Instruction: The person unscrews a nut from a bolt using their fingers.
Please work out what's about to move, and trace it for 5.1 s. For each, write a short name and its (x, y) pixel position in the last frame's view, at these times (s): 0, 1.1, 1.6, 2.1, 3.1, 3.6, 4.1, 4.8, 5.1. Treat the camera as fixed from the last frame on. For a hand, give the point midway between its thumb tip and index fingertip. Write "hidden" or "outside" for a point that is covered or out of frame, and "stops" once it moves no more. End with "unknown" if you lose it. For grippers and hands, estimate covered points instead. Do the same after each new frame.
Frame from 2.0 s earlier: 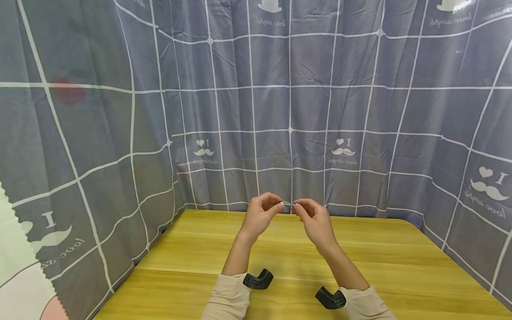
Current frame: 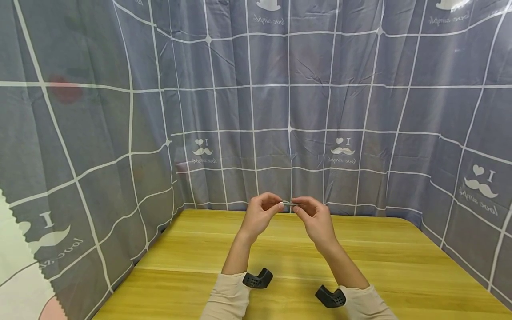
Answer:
silver metal bolt: (287, 204) (286, 203) (286, 203) (286, 203) (286, 203) (286, 203) (285, 203) (284, 212) (277, 220)
small metal nut: (294, 204) (294, 204) (294, 204) (295, 204) (295, 204) (296, 203) (296, 204) (302, 213) (314, 219)
left hand: (281, 205) (279, 204) (280, 205) (279, 205) (279, 205) (280, 205) (279, 204) (276, 212) (269, 221)
right hand: (290, 205) (291, 204) (291, 206) (291, 206) (291, 205) (292, 205) (291, 205) (297, 214) (311, 220)

